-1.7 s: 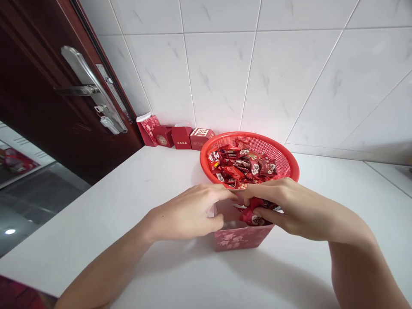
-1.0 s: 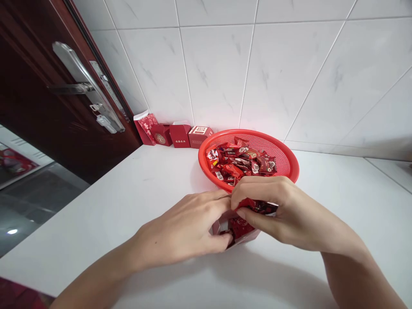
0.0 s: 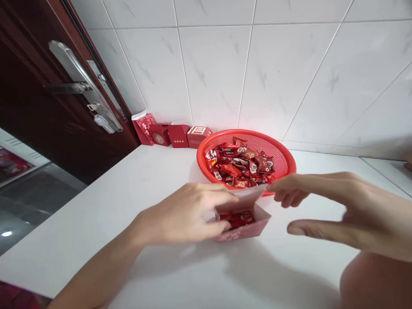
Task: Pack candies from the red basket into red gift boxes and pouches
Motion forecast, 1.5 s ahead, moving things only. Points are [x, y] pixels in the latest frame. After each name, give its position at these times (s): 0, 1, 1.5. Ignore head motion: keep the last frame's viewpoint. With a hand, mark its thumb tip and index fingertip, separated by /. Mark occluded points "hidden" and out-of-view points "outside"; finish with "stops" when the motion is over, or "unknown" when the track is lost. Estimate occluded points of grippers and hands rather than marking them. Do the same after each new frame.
red floral gift pouch: [242, 220] [238, 206] [239, 216]
left hand: [226, 221]/[241, 208] [220, 175]/[226, 159] [221, 179]/[226, 175]
right hand: [287, 230]/[268, 204] [255, 171]/[247, 164] [255, 175]/[247, 162]

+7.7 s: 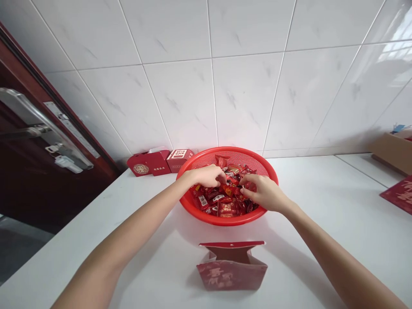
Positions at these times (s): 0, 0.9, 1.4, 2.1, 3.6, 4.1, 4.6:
bunch of beige and red wrapped candies: hidden hidden [237, 173] [242, 170] [260, 161] [260, 161] [255, 163]
left hand: [215, 184]/[225, 188] [228, 196]/[224, 192] [239, 178]/[239, 170] [239, 182]/[241, 164] [239, 170]/[251, 162] [245, 165]/[250, 156] [245, 167]/[247, 158]
right hand: [243, 189]/[240, 190] [242, 191]/[240, 191] [238, 176]/[244, 173] [243, 176]/[252, 164] [257, 162]/[263, 158] [255, 165]/[261, 155] [249, 168]/[253, 161]

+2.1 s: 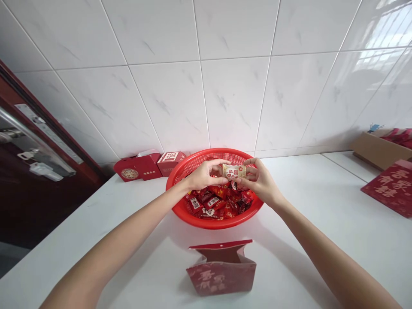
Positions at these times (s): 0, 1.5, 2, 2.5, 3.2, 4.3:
bunch of beige and red wrapped candies: [233, 172] [250, 163] [251, 162] [246, 164] [245, 167] [244, 168]
left hand: [231, 184]/[232, 166] [231, 172]/[242, 164] [236, 167]/[241, 158] [236, 169]/[238, 159] [224, 199]/[221, 202] [218, 191]/[224, 195]
right hand: [234, 178]/[243, 166] [247, 163]/[253, 159] [246, 166]/[252, 156] [240, 170]/[244, 162] [238, 172]/[241, 165] [237, 173]/[243, 165]

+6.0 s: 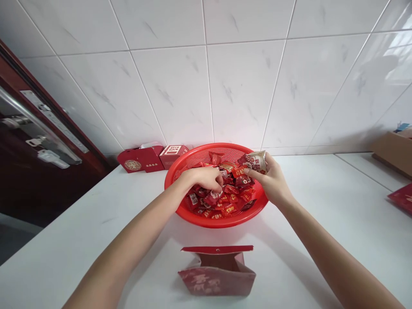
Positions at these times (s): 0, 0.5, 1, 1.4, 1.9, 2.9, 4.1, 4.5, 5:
red floral gift pouch: [217, 273] [217, 273] [217, 273] [217, 273] [217, 273] [217, 273] [217, 273] [217, 273] [225, 276]
bunch of beige and red wrapped candies: [250, 165] [251, 165] [251, 165] [251, 164] [251, 165] [252, 165] [235, 183] [266, 219] [246, 221]
left hand: [217, 193]/[217, 194] [233, 214]/[238, 210] [225, 189]/[237, 191] [225, 188]/[235, 196] [230, 180]/[231, 183] [230, 182]/[231, 183] [216, 185]/[211, 185] [183, 284]/[190, 286] [216, 263]/[216, 262]
right hand: [242, 168]/[250, 161] [243, 168]/[250, 160] [243, 168]/[250, 160] [243, 168]/[250, 161] [243, 168]/[250, 161] [243, 167]/[250, 160] [229, 191]/[231, 172] [270, 257]/[257, 216] [245, 251]/[232, 215]

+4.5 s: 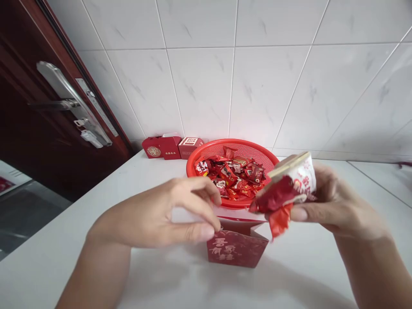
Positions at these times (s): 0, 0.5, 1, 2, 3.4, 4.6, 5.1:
red floral gift pouch: [236, 244] [239, 242] [243, 246] [241, 259] [235, 247] [235, 226] [235, 217]
bunch of beige and red wrapped candies: [285, 189] [265, 194] [253, 230] [258, 238] [231, 244] hidden hidden
left hand: [216, 231]/[219, 234] [236, 227]/[234, 228] [234, 261]/[235, 230] [240, 276]/[241, 244] [239, 266]/[233, 235] [218, 204]/[235, 180] [223, 180]/[224, 182]
right hand: [287, 213]/[277, 188] [264, 215]/[252, 190] [249, 247]/[230, 232] [251, 254]/[242, 231] [244, 243]/[245, 260] [255, 205]/[248, 198] [261, 189]/[260, 189]

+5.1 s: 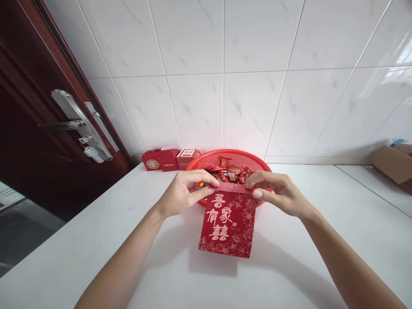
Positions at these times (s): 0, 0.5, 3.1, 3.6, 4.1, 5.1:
red gift box with rounded flaps: [169, 159] [169, 159] [169, 159] [168, 159] [151, 168] [223, 235]
left hand: [216, 187]/[218, 189] [218, 191]/[223, 188] [160, 155]/[161, 153] [165, 159]/[167, 152] [125, 162]/[125, 163] [184, 273]/[198, 282]

